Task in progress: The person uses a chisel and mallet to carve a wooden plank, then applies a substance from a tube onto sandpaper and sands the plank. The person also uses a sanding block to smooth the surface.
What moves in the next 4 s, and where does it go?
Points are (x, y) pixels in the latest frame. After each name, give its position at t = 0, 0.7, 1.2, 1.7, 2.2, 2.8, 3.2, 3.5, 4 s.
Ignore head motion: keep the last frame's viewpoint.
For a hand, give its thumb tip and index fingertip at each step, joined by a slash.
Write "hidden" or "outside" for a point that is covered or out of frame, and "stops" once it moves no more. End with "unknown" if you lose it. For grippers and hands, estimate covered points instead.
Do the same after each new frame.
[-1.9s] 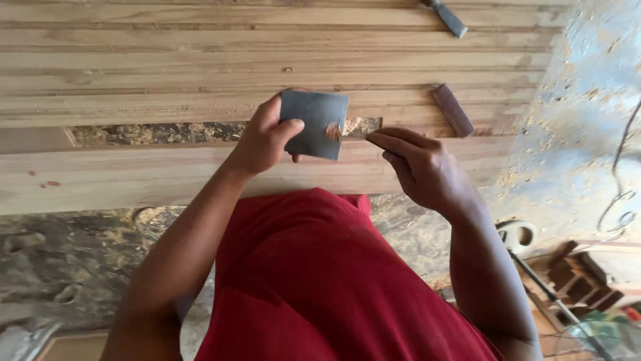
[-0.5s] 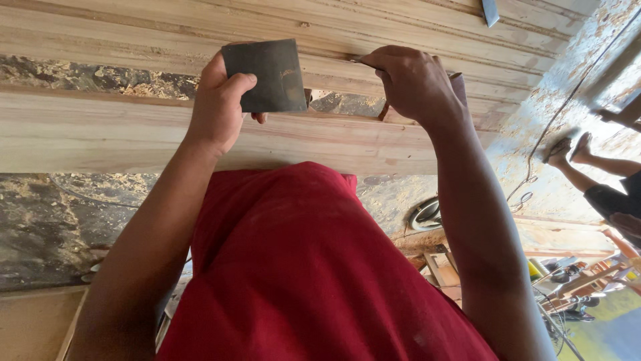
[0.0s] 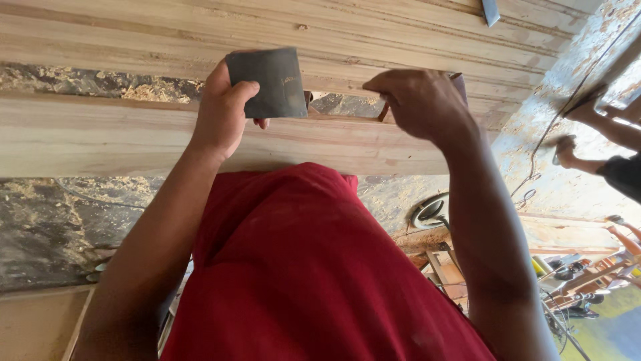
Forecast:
square dark metal scraper: (267, 83) (297, 90) (241, 68) (243, 84) (239, 88) (232, 89) (226, 90) (227, 90) (220, 92)
square dark metal scraper: (381, 93) (364, 122) (364, 93) (340, 63) (340, 66) (348, 67) (346, 74) (330, 67) (323, 65)
left hand: (254, 83)/(263, 65) (282, 93)/(292, 70) (230, 78)/(229, 48) (231, 91)/(231, 63) (228, 93)/(227, 68) (222, 95)/(222, 72) (216, 96)/(215, 71) (216, 96)/(216, 71) (210, 98)/(208, 75)
right hand: (381, 90)/(368, 89) (367, 135)/(354, 115) (367, 94)/(354, 85) (359, 69)/(339, 59) (356, 65)/(334, 58) (355, 65)/(339, 59) (352, 72)/(338, 66) (343, 65)/(324, 58) (335, 64)/(319, 57)

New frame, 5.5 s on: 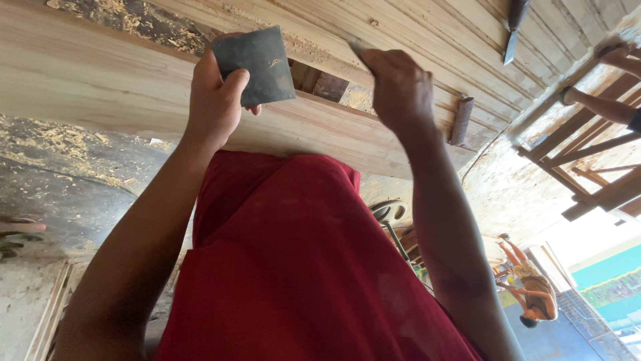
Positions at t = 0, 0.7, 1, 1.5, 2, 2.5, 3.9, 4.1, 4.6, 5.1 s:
square dark metal scraper: (254, 67) (246, 65) (244, 65) (233, 67) (227, 62) (225, 59) (226, 57) (227, 58) (224, 59) (245, 37)
square dark metal scraper: (361, 53) (352, 52) (369, 57) (352, 58) (339, 54) (339, 47) (345, 53) (350, 46) (316, 50) (303, 94)
left hand: (244, 74)/(249, 46) (236, 71)/(237, 44) (234, 71)/(236, 46) (223, 74)/(224, 47) (218, 67)/(219, 43) (214, 67)/(214, 39) (214, 64)/(215, 40) (215, 64)/(215, 37) (213, 64)/(215, 37) (232, 47)/(236, 14)
right hand: (376, 57)/(363, 51) (370, 53)/(353, 47) (374, 53)/(362, 44) (363, 55)/(351, 48) (351, 54)/(339, 46) (356, 53)/(340, 42) (360, 58)/(345, 47) (358, 44)/(345, 34) (336, 50)/(321, 42) (322, 101)/(316, 76)

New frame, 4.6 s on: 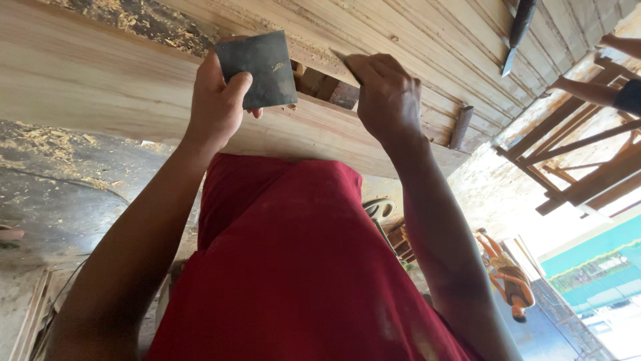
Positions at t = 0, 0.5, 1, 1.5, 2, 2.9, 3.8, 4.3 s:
square dark metal scraper: (256, 70) (285, 53) (256, 61) (267, 69) (265, 68) (258, 70) (288, 87) (256, 51)
square dark metal scraper: (346, 64) (333, 105) (360, 82) (355, 49) (354, 49) (331, 54) (371, 106) (371, 63)
left hand: (246, 75)/(248, 49) (273, 62)/(277, 31) (250, 75)/(250, 41) (258, 75)/(258, 47) (255, 75)/(259, 48) (248, 76)/(247, 47) (273, 86)/(287, 68) (241, 49)/(251, 24)
right hand: (365, 64)/(351, 57) (351, 112)/(347, 89) (368, 93)/(353, 82) (366, 57)/(355, 48) (368, 53)/(356, 41) (352, 72)/(335, 44) (375, 106)/(378, 87) (379, 67)/(372, 55)

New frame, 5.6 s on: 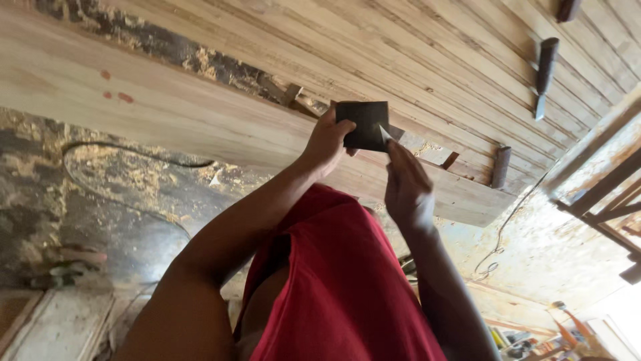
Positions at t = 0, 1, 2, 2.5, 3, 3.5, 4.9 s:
square dark metal scraper: (363, 125) (368, 104) (305, 146) (347, 155) (336, 184) (374, 227) (256, 137)
square dark metal scraper: (388, 139) (407, 193) (446, 148) (448, 140) (453, 160) (405, 276) (300, 169)
left hand: (352, 123)/(356, 111) (357, 103)/(360, 90) (297, 148)/(302, 134) (341, 155)/(346, 143) (329, 187)/(333, 169) (368, 232)/(370, 217) (248, 148)/(259, 132)
right hand: (395, 163)/(391, 147) (408, 193)/(403, 186) (446, 152)/(447, 138) (447, 148)/(454, 132) (455, 165)/(458, 149) (403, 278)/(408, 267) (307, 183)/(307, 178)

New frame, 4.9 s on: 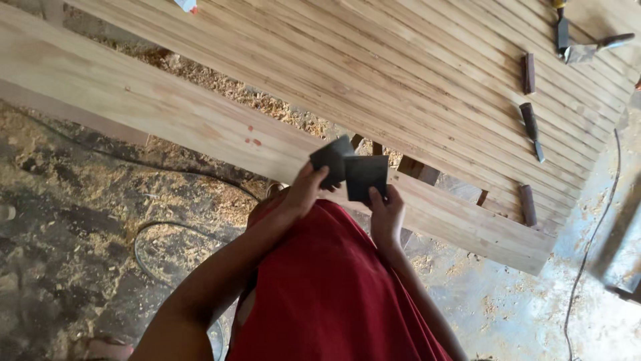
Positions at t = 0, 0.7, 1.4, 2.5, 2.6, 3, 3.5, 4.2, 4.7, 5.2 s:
square dark metal scraper: (332, 160) (333, 156) (328, 161) (332, 155) (333, 157) (358, 160) (403, 169) (375, 203) (350, 128) (330, 120)
square dark metal scraper: (366, 178) (367, 177) (363, 182) (377, 164) (374, 166) (386, 178) (386, 185) (410, 168) (370, 200) (363, 172)
left hand: (327, 167)/(333, 159) (324, 151)/(335, 149) (323, 152)/(335, 151) (326, 178)/(345, 146) (333, 182)/(352, 153) (348, 190)/(368, 165) (350, 196)/(380, 167) (345, 184)/(359, 180) (327, 111)/(349, 103) (312, 116)/(317, 94)
right hand: (372, 187)/(370, 186) (375, 165)/(381, 161) (381, 165)/(387, 157) (391, 166)/(396, 161) (389, 166)/(393, 160) (390, 181)/(394, 176) (391, 185)/(399, 182) (409, 190)/(417, 177) (383, 192)/(391, 186) (372, 173)/(379, 169)

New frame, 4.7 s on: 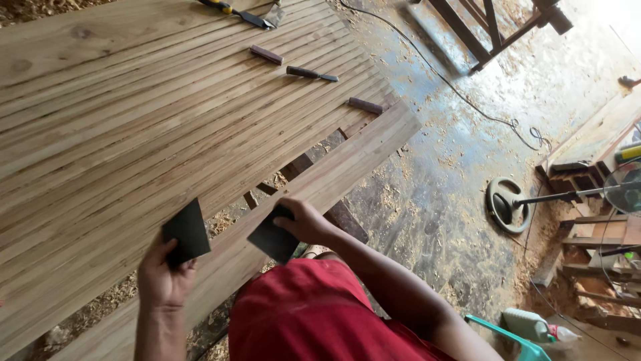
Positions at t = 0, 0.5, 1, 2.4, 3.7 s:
square dark metal scraper: (186, 233) (177, 240) (162, 291) outside hidden
square dark metal scraper: (275, 234) (250, 227) (218, 222) outside hidden
left hand: (174, 235)/(182, 211) (175, 246)/(162, 229) (177, 286)/(172, 276) (256, 253)/(255, 255) (342, 164)/(320, 157)
right hand: (275, 219)/(275, 209) (259, 217)/(260, 209) (235, 207)/(241, 202) (301, 240)/(305, 242) (375, 120)/(374, 110)

